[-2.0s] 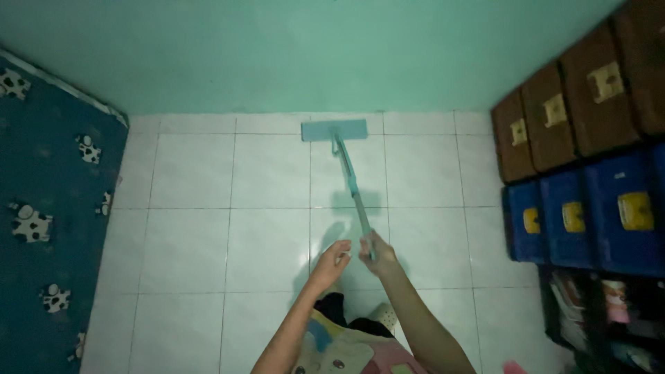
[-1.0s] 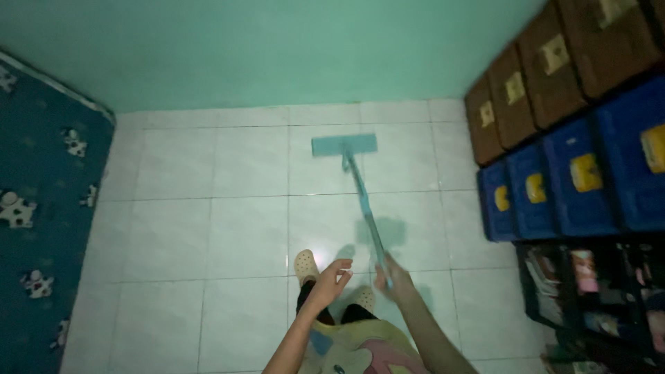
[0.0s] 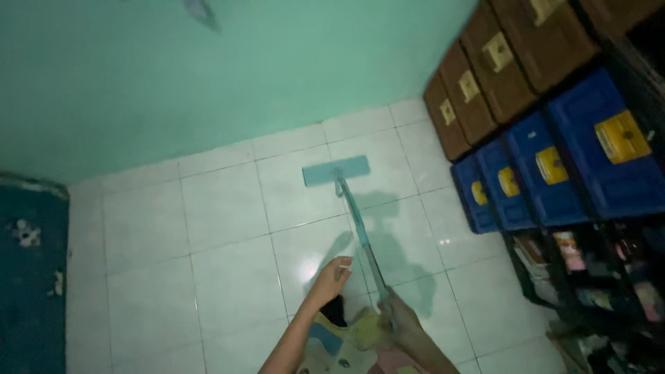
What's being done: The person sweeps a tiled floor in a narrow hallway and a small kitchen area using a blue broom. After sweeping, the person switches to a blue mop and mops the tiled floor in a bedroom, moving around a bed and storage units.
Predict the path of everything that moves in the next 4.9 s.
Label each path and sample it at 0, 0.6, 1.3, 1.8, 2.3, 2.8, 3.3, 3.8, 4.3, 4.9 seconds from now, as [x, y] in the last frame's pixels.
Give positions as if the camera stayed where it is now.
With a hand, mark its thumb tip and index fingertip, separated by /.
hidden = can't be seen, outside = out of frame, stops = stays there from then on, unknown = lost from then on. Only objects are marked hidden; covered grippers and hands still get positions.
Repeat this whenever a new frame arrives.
blue flat mop: [354, 213] [350, 162] [362, 156] [399, 225] [418, 186] [455, 241] [453, 159] [456, 137] [488, 224] [435, 250]
left hand: [349, 270]/[350, 260] [347, 246]/[348, 233] [354, 252]/[357, 240] [386, 287]/[388, 274] [437, 312]/[434, 298] [481, 325]/[474, 306] [482, 234]/[471, 217] [483, 224]/[467, 209] [511, 299]/[493, 279] [496, 360]/[475, 340]
right hand: [387, 292]/[385, 284] [363, 217]/[359, 217] [377, 200]/[374, 202] [426, 310]/[419, 303] [436, 228]/[432, 227] [483, 322]/[476, 311] [472, 206]/[464, 205] [485, 194]/[479, 184] [539, 301]/[535, 281] [493, 299]/[481, 281]

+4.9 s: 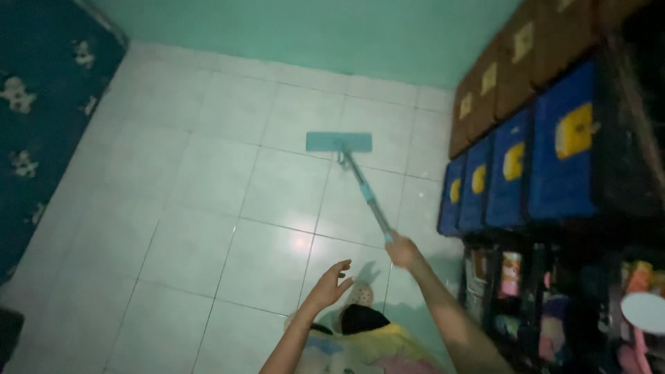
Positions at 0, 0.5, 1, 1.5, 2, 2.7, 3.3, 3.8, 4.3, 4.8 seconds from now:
blue flat mop: [361, 180] [334, 196] [281, 198] [255, 254] [221, 216] [244, 267] [241, 267] [265, 298] [301, 329] [320, 264]
left hand: [354, 280]/[348, 261] [332, 279]/[326, 261] [289, 309]/[285, 289] [261, 340]/[258, 318] [236, 352]/[233, 331] [255, 356]/[253, 334] outside/[260, 356] outside outside outside/[320, 354]
right hand: [388, 243]/[389, 229] [365, 266]/[367, 251] [315, 246]/[315, 236] [300, 334]/[299, 309] [251, 266]/[260, 250] [282, 332]/[285, 311] [287, 320]/[286, 322] [301, 340]/[294, 345] outside [347, 349]/[349, 330]

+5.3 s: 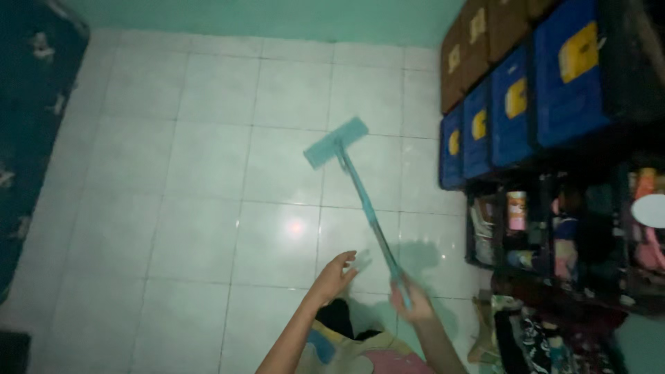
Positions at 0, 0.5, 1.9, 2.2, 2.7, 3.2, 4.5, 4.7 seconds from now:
blue flat mop: [361, 190] [377, 160] [424, 244] [436, 235] [452, 234] [422, 272] [274, 289] [285, 347]
left hand: [356, 270]/[353, 252] [380, 260]/[378, 243] [397, 311]/[395, 290] [426, 331]/[422, 309] [433, 359]/[426, 335] [438, 364]/[429, 339] outside outside
right hand: [403, 271]/[394, 280] [400, 226]/[396, 225] [444, 333]/[433, 328] [450, 323]/[442, 320] [481, 310]/[481, 303] [462, 363]/[463, 343] [327, 349]/[327, 333] outside

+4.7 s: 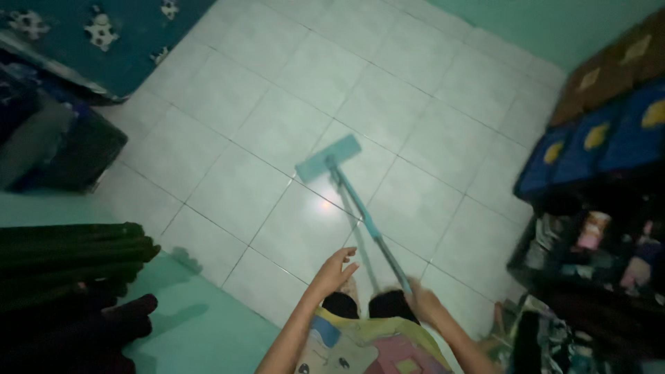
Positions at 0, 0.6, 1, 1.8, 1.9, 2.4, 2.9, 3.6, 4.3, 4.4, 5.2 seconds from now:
blue flat mop: [359, 206] [304, 156] [336, 220] [225, 118] [205, 94] [262, 109] [259, 51] [301, 21] outside outside outside
left hand: [357, 263]/[354, 248] [339, 273]/[334, 258] [365, 288]/[357, 274] [296, 209]/[291, 203] [270, 192]/[267, 188] [266, 158]/[265, 154] [270, 124]/[265, 121] [294, 46]/[292, 46] [301, 41]/[297, 42] [303, 50]/[299, 49] [321, 73]/[318, 72]
right hand: [402, 292]/[407, 272] [340, 206]/[342, 200] [404, 288]/[404, 271] [272, 150]/[272, 144] [249, 126]/[248, 115] [324, 162]/[326, 158] [306, 103]/[307, 95] [339, 46]/[340, 49] outside outside [341, 36]/[343, 33]

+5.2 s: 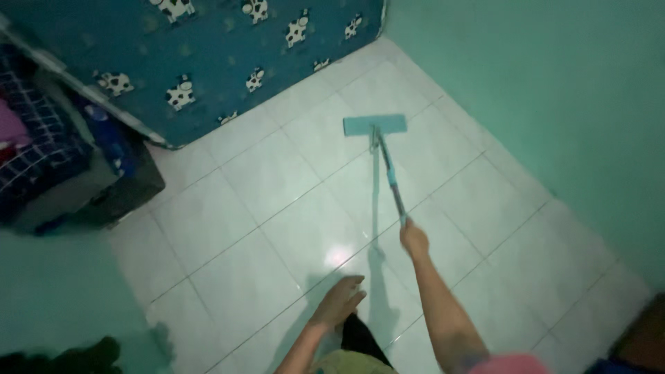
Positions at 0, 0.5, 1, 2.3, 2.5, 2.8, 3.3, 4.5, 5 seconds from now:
blue flat mop: [389, 166] [376, 287] [353, 269] outside outside outside outside outside outside
left hand: [363, 294]/[361, 279] outside/[347, 367] outside outside outside outside outside outside outside
right hand: [402, 221]/[406, 214] outside [377, 343]/[381, 326] outside outside outside outside outside outside

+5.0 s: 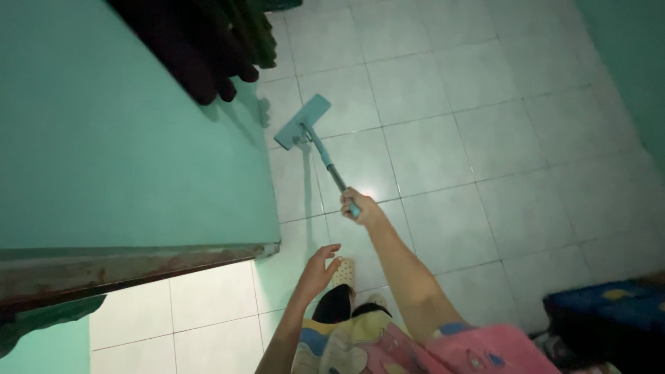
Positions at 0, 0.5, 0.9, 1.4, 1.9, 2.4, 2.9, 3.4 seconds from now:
blue flat mop: [321, 150] [401, 211] [408, 132] [441, 215] [488, 118] [484, 193] [526, 123] [503, 195]
left hand: [341, 260]/[339, 246] [366, 250]/[365, 238] [380, 241]/[381, 228] [408, 236]/[408, 228] [460, 229]/[460, 219] [471, 226]/[469, 218] [485, 226]/[482, 216] [474, 223]/[474, 215]
right hand: [344, 195]/[346, 194] [436, 305]/[435, 294] [414, 192]/[415, 186] [443, 315]/[444, 311] [479, 165]/[476, 167] [478, 278]/[474, 270] [510, 176]/[509, 174] [485, 274]/[478, 269]

